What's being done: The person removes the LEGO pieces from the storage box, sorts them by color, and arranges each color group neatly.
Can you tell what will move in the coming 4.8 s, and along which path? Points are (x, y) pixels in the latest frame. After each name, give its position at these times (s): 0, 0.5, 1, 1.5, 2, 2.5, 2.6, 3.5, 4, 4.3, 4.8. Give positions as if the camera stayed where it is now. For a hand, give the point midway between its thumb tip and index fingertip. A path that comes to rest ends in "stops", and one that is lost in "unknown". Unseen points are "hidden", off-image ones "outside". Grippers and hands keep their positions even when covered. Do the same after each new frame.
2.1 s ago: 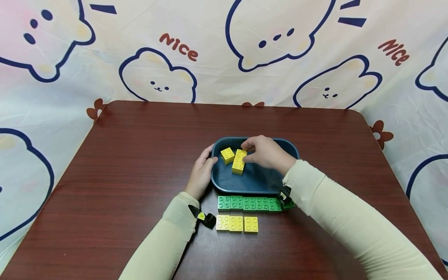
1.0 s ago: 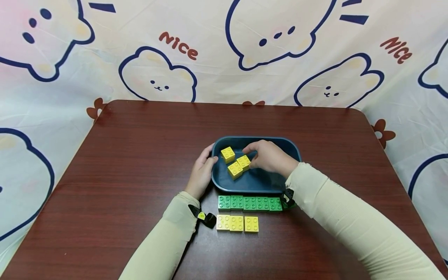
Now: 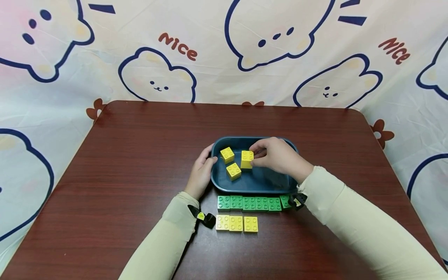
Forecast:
yellow square LEGO brick: (247, 159) (253, 162) (259, 173) (263, 190) (266, 206) (269, 211) (270, 212) (267, 222) (265, 224) stops
right hand: (245, 157) (252, 162) (258, 174) (264, 191) (266, 207) (269, 212) (270, 213) (266, 221) (264, 225) stops

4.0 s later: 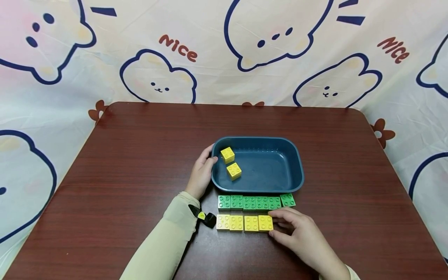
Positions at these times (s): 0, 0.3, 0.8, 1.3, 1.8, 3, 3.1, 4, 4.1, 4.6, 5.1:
right hand: (264, 224) (262, 225) (261, 224) (265, 224) (266, 206) (241, 171) (240, 169) (232, 165) stops

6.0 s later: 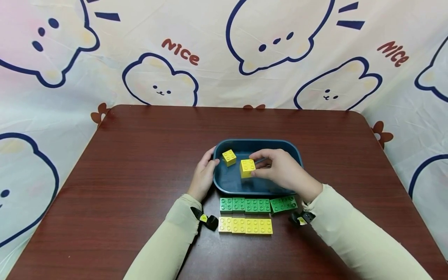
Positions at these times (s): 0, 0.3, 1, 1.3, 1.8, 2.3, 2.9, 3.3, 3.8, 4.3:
yellow square LEGO brick: (247, 168) (251, 173) (259, 186) (263, 193) (268, 196) (275, 203) (283, 215) (282, 220) (281, 225) (279, 226)
right hand: (245, 167) (249, 172) (258, 185) (262, 191) (267, 195) (274, 203) (282, 214) (281, 221) (278, 225) (276, 227)

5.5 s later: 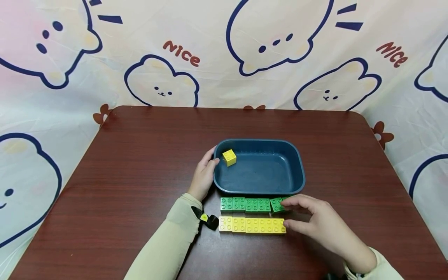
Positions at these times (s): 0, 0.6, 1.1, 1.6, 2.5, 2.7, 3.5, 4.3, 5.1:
right hand: (277, 214) (269, 192) (258, 176) (246, 170) (232, 156) (230, 154) (226, 152) (225, 159) (230, 157)

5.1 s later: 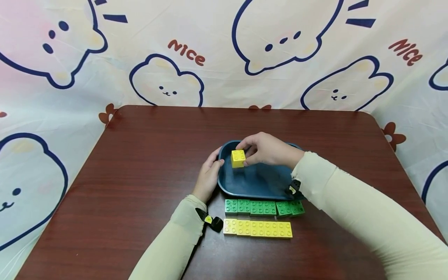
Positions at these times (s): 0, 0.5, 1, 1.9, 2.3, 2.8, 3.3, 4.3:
yellow square LEGO brick: (238, 159) (248, 163) (259, 176) (282, 201) (296, 213) (306, 222) (301, 227) (299, 230)
right hand: (235, 158) (245, 162) (258, 176) (282, 202) (296, 213) (305, 222) (297, 227) (293, 230)

